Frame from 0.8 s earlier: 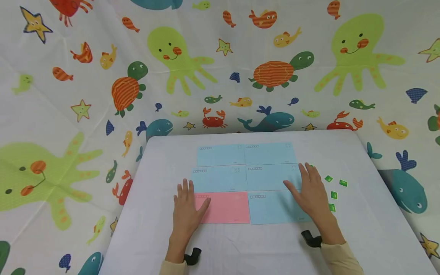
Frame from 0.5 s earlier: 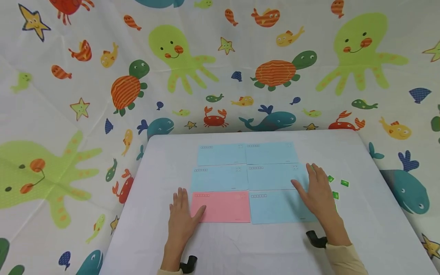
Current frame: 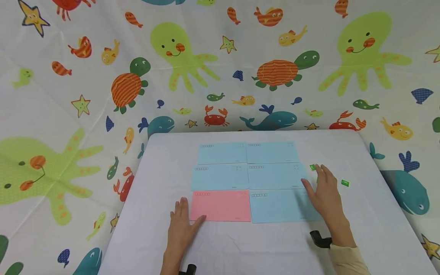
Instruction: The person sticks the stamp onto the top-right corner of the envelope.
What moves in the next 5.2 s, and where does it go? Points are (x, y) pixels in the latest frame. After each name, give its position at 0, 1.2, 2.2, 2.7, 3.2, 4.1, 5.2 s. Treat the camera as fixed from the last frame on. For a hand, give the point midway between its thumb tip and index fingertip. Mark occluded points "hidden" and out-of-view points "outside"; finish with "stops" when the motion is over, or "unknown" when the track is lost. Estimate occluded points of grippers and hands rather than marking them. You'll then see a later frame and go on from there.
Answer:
small green postage stamp: (329, 203) (329, 203) (329, 203) (323, 198) (323, 197) (323, 193) (316, 185)
right hand: (308, 174) (332, 176) (326, 199) (323, 202) (322, 200) (322, 195) (314, 182)

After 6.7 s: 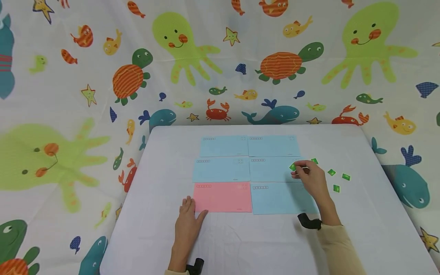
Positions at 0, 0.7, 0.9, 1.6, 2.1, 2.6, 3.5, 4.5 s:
small green postage stamp: (293, 167) (265, 171) (258, 172) (240, 182) (237, 185) (237, 186) (236, 186) (239, 183)
right hand: (293, 167) (263, 171) (256, 172) (238, 181) (235, 184) (235, 185) (234, 186) (262, 178)

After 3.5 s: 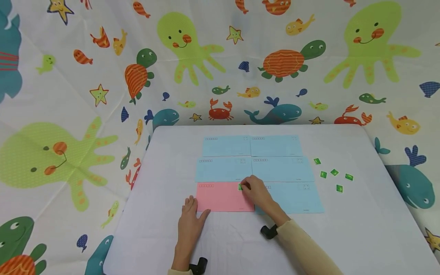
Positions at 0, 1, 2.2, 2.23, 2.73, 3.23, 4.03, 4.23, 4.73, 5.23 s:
left hand: (198, 206) (200, 205) (199, 204) (199, 204) (200, 205) (199, 204) (202, 202) (207, 200) (233, 193) (251, 195)
right hand: (238, 187) (267, 179) (291, 173) (292, 173) (297, 173) (300, 173) (304, 172) (305, 172) (309, 170) (314, 170)

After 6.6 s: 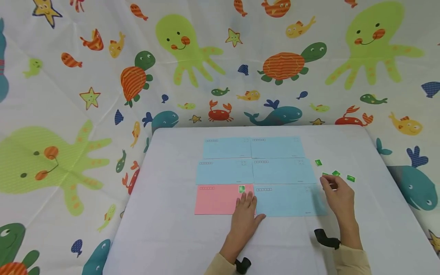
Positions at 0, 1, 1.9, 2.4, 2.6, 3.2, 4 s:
right hand: (321, 178) (333, 177) (343, 177) (348, 179) (347, 180) (346, 183) (339, 189)

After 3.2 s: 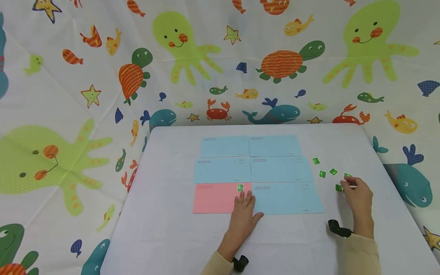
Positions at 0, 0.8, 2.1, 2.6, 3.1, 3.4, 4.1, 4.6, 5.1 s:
small green postage stamp: (339, 188) (339, 187) (340, 187) (339, 187) (339, 186) (338, 185) (333, 182) (328, 181) (322, 180)
right hand: (343, 182) (336, 187) (338, 189) (341, 185) (343, 184) (341, 184) (335, 183) (330, 184) (324, 182)

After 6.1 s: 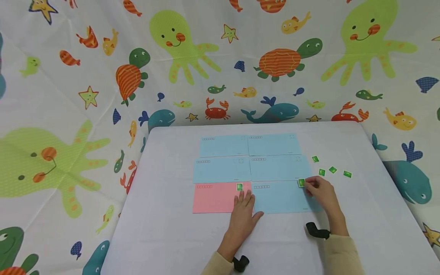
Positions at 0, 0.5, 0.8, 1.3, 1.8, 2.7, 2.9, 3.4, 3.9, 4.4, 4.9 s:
small green postage stamp: (301, 183) (299, 185) (298, 185) (297, 185) (295, 184) (295, 184) (294, 186) (294, 186) (295, 185) (289, 182) (289, 182)
right hand: (303, 184) (301, 186) (301, 186) (299, 188) (296, 186) (296, 187) (295, 189) (295, 189) (296, 188) (291, 185) (291, 185)

